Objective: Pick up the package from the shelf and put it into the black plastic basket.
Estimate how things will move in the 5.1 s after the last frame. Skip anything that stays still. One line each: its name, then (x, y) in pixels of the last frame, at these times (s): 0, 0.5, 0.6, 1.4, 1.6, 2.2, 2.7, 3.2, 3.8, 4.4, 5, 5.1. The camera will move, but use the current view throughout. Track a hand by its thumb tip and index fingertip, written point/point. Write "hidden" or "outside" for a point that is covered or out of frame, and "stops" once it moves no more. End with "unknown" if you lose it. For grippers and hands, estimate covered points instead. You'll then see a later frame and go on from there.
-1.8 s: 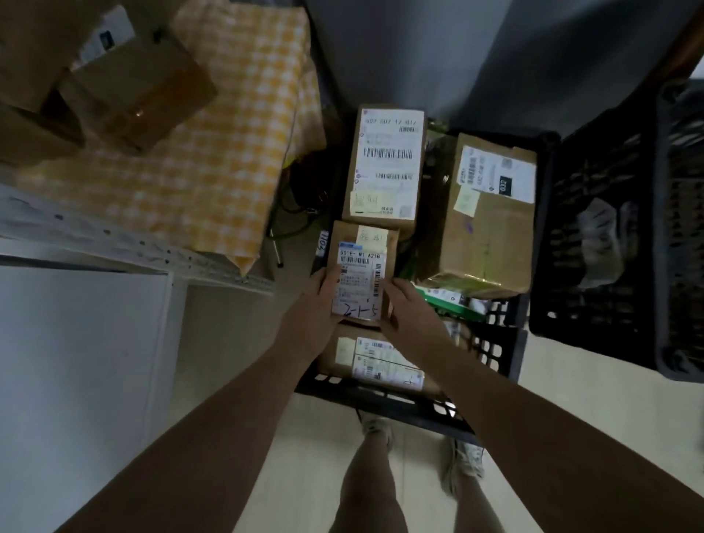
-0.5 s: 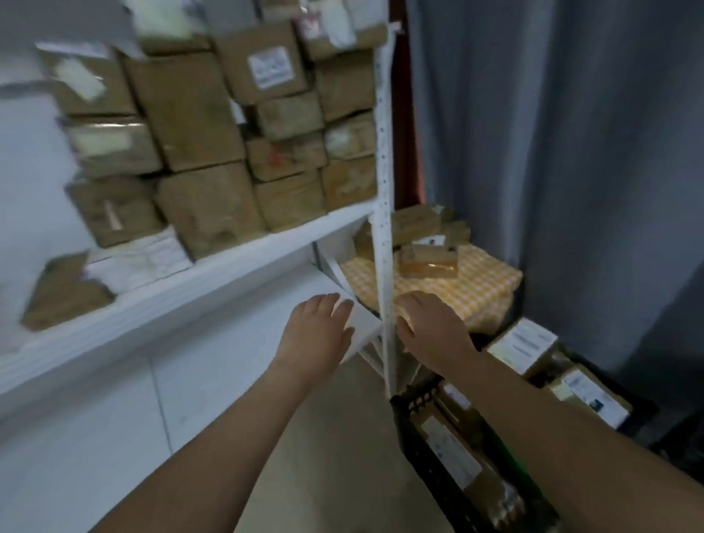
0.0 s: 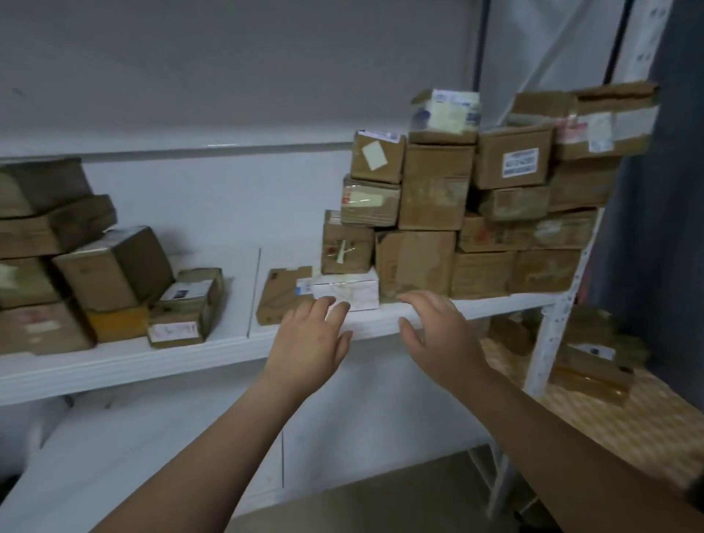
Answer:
flat brown box with blue and white barcode sticker: (285, 293) (285, 293) (283, 298) (268, 303) (252, 265) (247, 254) (226, 272) (194, 278) (184, 282) (188, 288) stops
left hand: (346, 333)/(342, 308) (292, 338)/(283, 297) (281, 342)/(276, 310) (244, 352)/(244, 329) (235, 321)/(234, 297) (190, 278)/(181, 249) (163, 264)/(148, 242) (190, 309)/(196, 283) (138, 305)/(130, 276) (226, 258)/(224, 235) (389, 152)/(377, 107) (384, 153)/(376, 122)
right hand: (404, 320)/(400, 300) (301, 313)/(304, 300) (300, 314)/(304, 302) (267, 312)/(291, 283) (250, 289)/(268, 266) (301, 238)/(301, 225) (284, 252)/(284, 241) (197, 270)/(200, 269) (191, 284)/(208, 275) (260, 243)/(260, 232) (409, 165)/(418, 140) (406, 162)/(418, 136)

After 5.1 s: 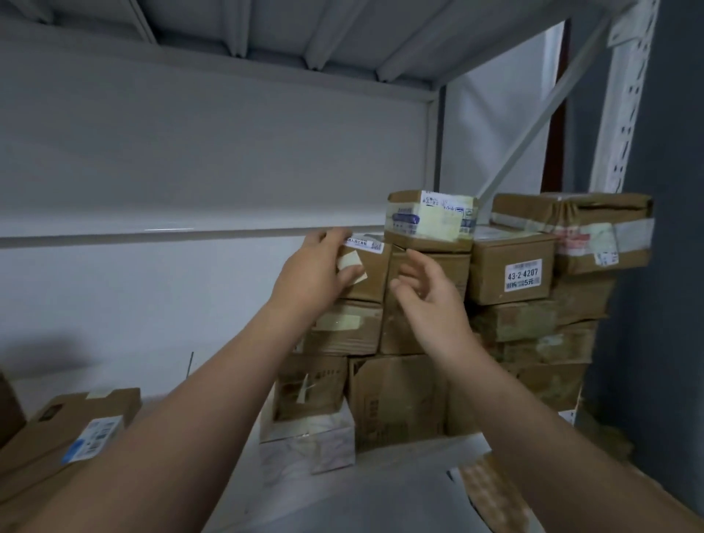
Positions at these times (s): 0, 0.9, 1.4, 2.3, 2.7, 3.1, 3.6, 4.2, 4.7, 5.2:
small brown box with diamond sticker and red handwriting: (361, 267) (345, 243) (242, 277) (5, 392) outside (7, 441) stops
taped brown box with 070 label and blue handwriting: (343, 326) (343, 326) (343, 326) (343, 326) (343, 326) (343, 326) (340, 315) (333, 300) (305, 292) (261, 292)
left hand: (360, 263)/(348, 224) (316, 280)/(303, 255) (234, 342)/(198, 300) outside outside (23, 419)/(33, 400) (303, 343)/(294, 295) (321, 320)/(319, 306) (282, 347)/(265, 318) (235, 358)/(213, 326)
right hand: (391, 278)/(402, 245) (373, 288)/(389, 268) (294, 331)/(310, 291) (2, 412)/(39, 363) (6, 451)/(23, 402) (104, 412)/(107, 375) (350, 358)/(347, 334) (366, 318)/(370, 309) (346, 342)/(359, 324) (306, 345)/(318, 322)

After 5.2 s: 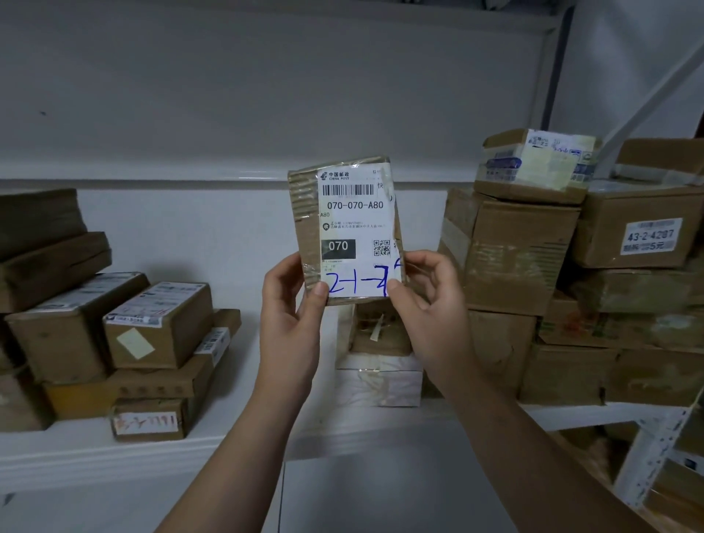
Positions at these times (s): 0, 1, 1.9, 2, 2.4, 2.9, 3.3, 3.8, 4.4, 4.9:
taped brown box with 070 label and blue handwriting: (347, 231) (145, 250) (139, 278) stops
small brown box marked 4-3-11: (380, 327) (380, 327) (380, 327) (380, 327) (385, 308) (379, 299) (367, 312) (357, 321) (273, 341) (261, 366)
left hand: (323, 284)/(305, 252) (77, 264)/(80, 225) (186, 288)/(203, 280) (233, 301)/(249, 295) (366, 329)/(368, 305) (368, 335)/(366, 314) (348, 337)/(340, 316) (330, 345)/(328, 317) (239, 391)/(244, 346) (212, 402)/(214, 362)
right hand: (386, 282)/(401, 259) (124, 277)/(153, 226) (242, 307)/(248, 299) (291, 312)/(293, 305) (418, 325)/(415, 313) (402, 317)/(398, 302) (394, 334)/(409, 315) (387, 348)/(396, 323) (274, 378)/(288, 335) (264, 379)/(272, 345)

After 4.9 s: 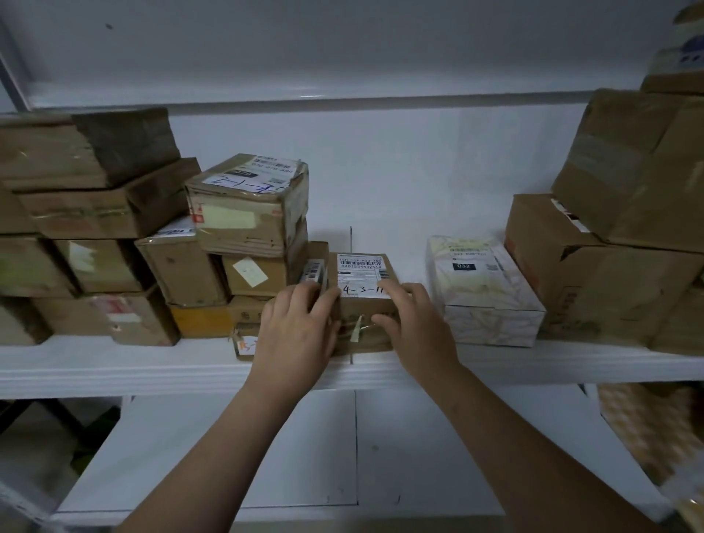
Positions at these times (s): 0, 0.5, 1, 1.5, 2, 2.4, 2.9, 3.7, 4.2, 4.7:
white marbled package with 032 label: (483, 290) (483, 290) (489, 288) (495, 326) (506, 388) (580, 427) (616, 418) outside outside outside
left hand: (328, 331)/(328, 293) (348, 324)/(349, 293) (491, 303)/(480, 274) (475, 351)/(474, 347) (476, 420)/(453, 398) (537, 462)/(504, 401) (557, 457)/(545, 405) outside outside outside
right hand: (375, 312)/(380, 278) (392, 305)/(389, 277) (545, 330)/(549, 310) (541, 333)/(542, 346) (549, 447)/(549, 398) (639, 453)/(627, 387) (677, 446)/(648, 371) outside unknown

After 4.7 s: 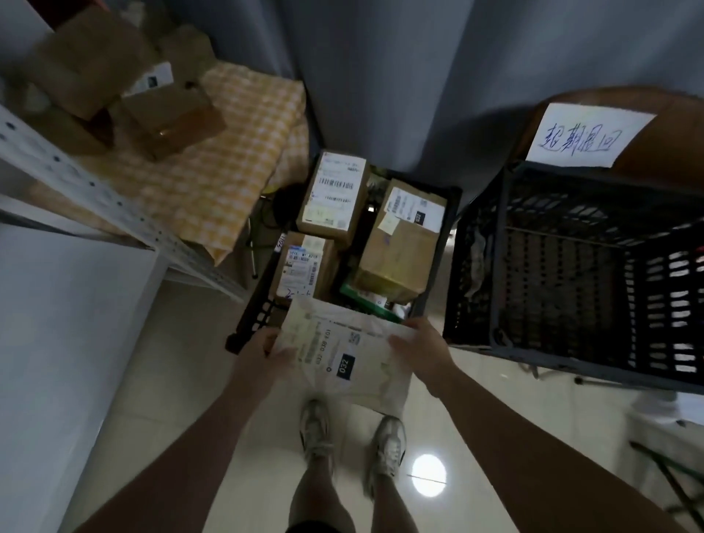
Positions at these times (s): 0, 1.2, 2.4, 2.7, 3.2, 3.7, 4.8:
white marbled package with 032 label: (344, 355) (356, 342) (363, 325) (366, 327) (359, 327) (358, 328) hidden
left hand: (292, 352)/(287, 340) (325, 296)/(323, 288) (332, 351)/(340, 319) (335, 355)/(335, 322) (310, 317)/(316, 290) (295, 314)/(299, 285) unknown
right hand: (389, 332)/(400, 323) (386, 348)/(400, 354) (377, 370)/(384, 334) (385, 371)/(383, 337) (338, 357)/(349, 307) (344, 345)/(347, 305) unknown

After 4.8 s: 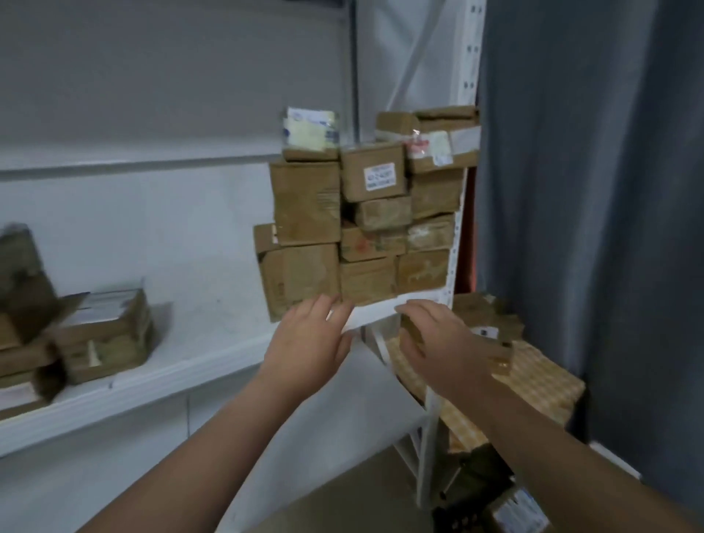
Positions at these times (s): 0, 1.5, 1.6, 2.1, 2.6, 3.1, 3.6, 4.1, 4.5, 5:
small box with blue-printed tape marked 2-3-3: (310, 134) (286, 88) (290, 90) (272, 133) (177, 234) (95, 271) (83, 289) (76, 292) stops
left hand: (347, 332)/(348, 303) (272, 111)/(260, 90) (257, 97)/(261, 79) (238, 131)/(232, 98) (150, 259)/(137, 218) (41, 309)/(47, 261) (33, 309)/(50, 275) (116, 268)/(123, 244) (258, 229)/(253, 195) (285, 184)/(275, 164)
right hand: (406, 336)/(400, 314) (311, 106)/(322, 77) (314, 102)/(321, 75) (301, 101)/(287, 94) (174, 263)/(172, 210) (84, 291)/(89, 255) (59, 295)/(92, 256) (167, 261)/(170, 236) (289, 215)/(293, 196) (320, 183)/(331, 147)

